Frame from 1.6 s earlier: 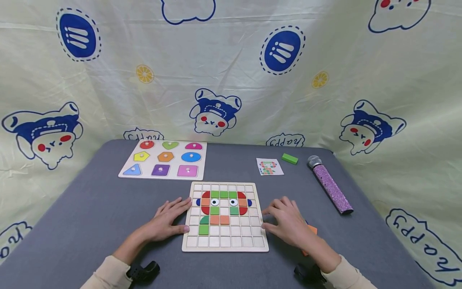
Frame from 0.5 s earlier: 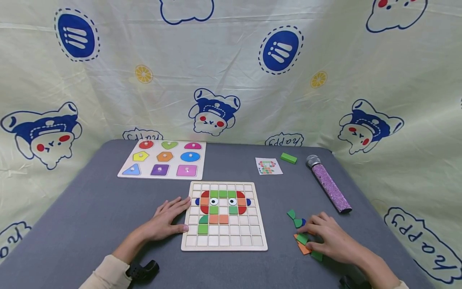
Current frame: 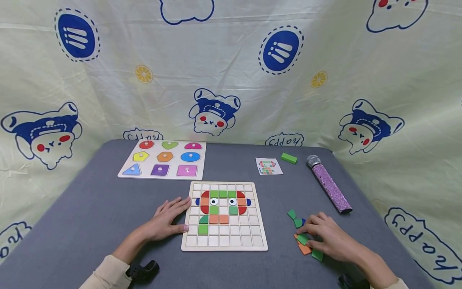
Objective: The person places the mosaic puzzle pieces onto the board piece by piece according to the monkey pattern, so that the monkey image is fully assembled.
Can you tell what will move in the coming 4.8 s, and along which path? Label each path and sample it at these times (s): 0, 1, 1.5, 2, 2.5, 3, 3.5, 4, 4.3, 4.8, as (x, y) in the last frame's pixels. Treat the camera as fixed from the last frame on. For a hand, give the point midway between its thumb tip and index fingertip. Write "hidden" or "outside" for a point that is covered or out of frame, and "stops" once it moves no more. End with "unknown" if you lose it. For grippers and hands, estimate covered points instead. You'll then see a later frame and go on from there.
green square tile: (302, 239) (232, 230) (216, 228) stops
right hand: (306, 237) (241, 230) (225, 228) (223, 227) (226, 227) (259, 227) (293, 233) (307, 240) (305, 239) (300, 238)

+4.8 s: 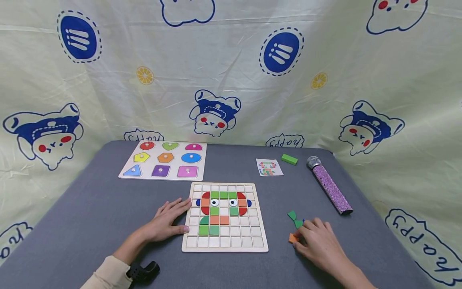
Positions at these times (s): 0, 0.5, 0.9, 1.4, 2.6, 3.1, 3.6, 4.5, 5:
orange square tile: (294, 238) (293, 238) (282, 236) (244, 233) (225, 229) stops
right hand: (301, 239) (299, 239) (288, 235) (251, 231) (234, 228) (241, 225) (271, 213) (297, 214) (297, 215)

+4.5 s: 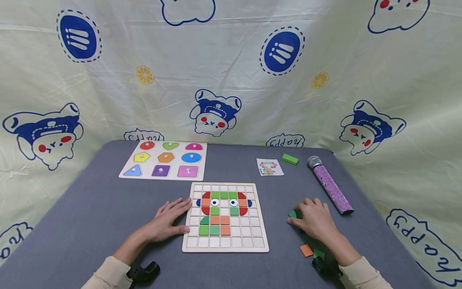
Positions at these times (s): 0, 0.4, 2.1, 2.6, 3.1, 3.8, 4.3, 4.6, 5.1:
green quarter-circle tile: (292, 214) (292, 215) (240, 228) (235, 230) stops
right hand: (298, 214) (297, 215) (246, 227) (243, 228) (245, 227) (283, 220) (308, 226) (315, 230) (318, 231)

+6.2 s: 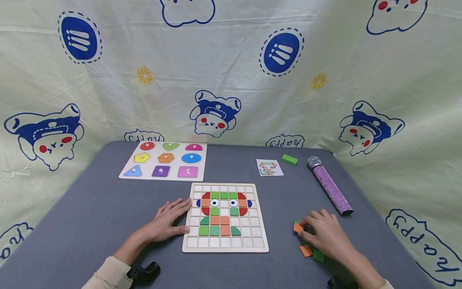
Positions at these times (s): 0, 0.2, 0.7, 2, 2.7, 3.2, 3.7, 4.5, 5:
orange square tile: (298, 228) (284, 228) (246, 231) (203, 240) stops
right hand: (305, 229) (291, 227) (254, 231) (214, 241) (239, 238) (277, 239) (304, 246) (315, 251) (313, 249)

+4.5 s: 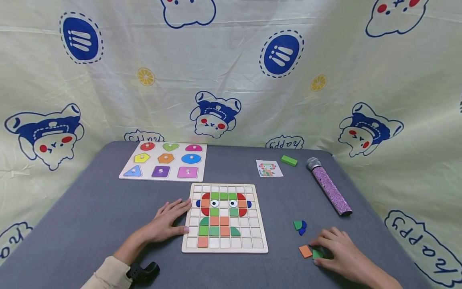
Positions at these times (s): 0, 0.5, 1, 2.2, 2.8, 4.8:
green square tile: (317, 254) (313, 251) (271, 240) (214, 241) stops
right hand: (314, 252) (312, 250) (275, 240) (219, 240) (228, 237) (308, 249)

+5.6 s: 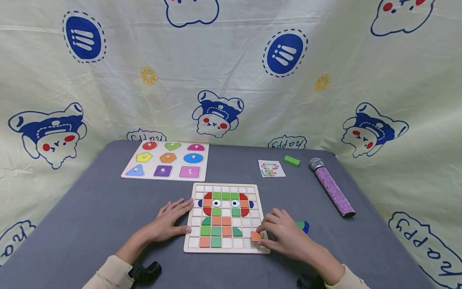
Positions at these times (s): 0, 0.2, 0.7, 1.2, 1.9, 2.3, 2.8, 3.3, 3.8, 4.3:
orange square tile: (256, 237) (246, 236) (229, 241) stops
green quarter-circle tile: (300, 225) (300, 225) (300, 225) (300, 225) (300, 225) (300, 225) (300, 226) (306, 227) (308, 227) (288, 223)
blue semicircle tile: (307, 225) (307, 225) (307, 225) (307, 225) (307, 225) (307, 225) (307, 225) (314, 227) (317, 226) hidden
blue semicircle tile: (305, 230) (305, 230) (305, 230) (305, 230) (305, 230) (305, 230) (305, 230) (314, 232) (321, 229) hidden
right hand: (265, 237) (255, 236) (239, 241) (237, 240) (251, 232) (280, 225) (299, 227) (308, 227) (315, 226) (296, 224)

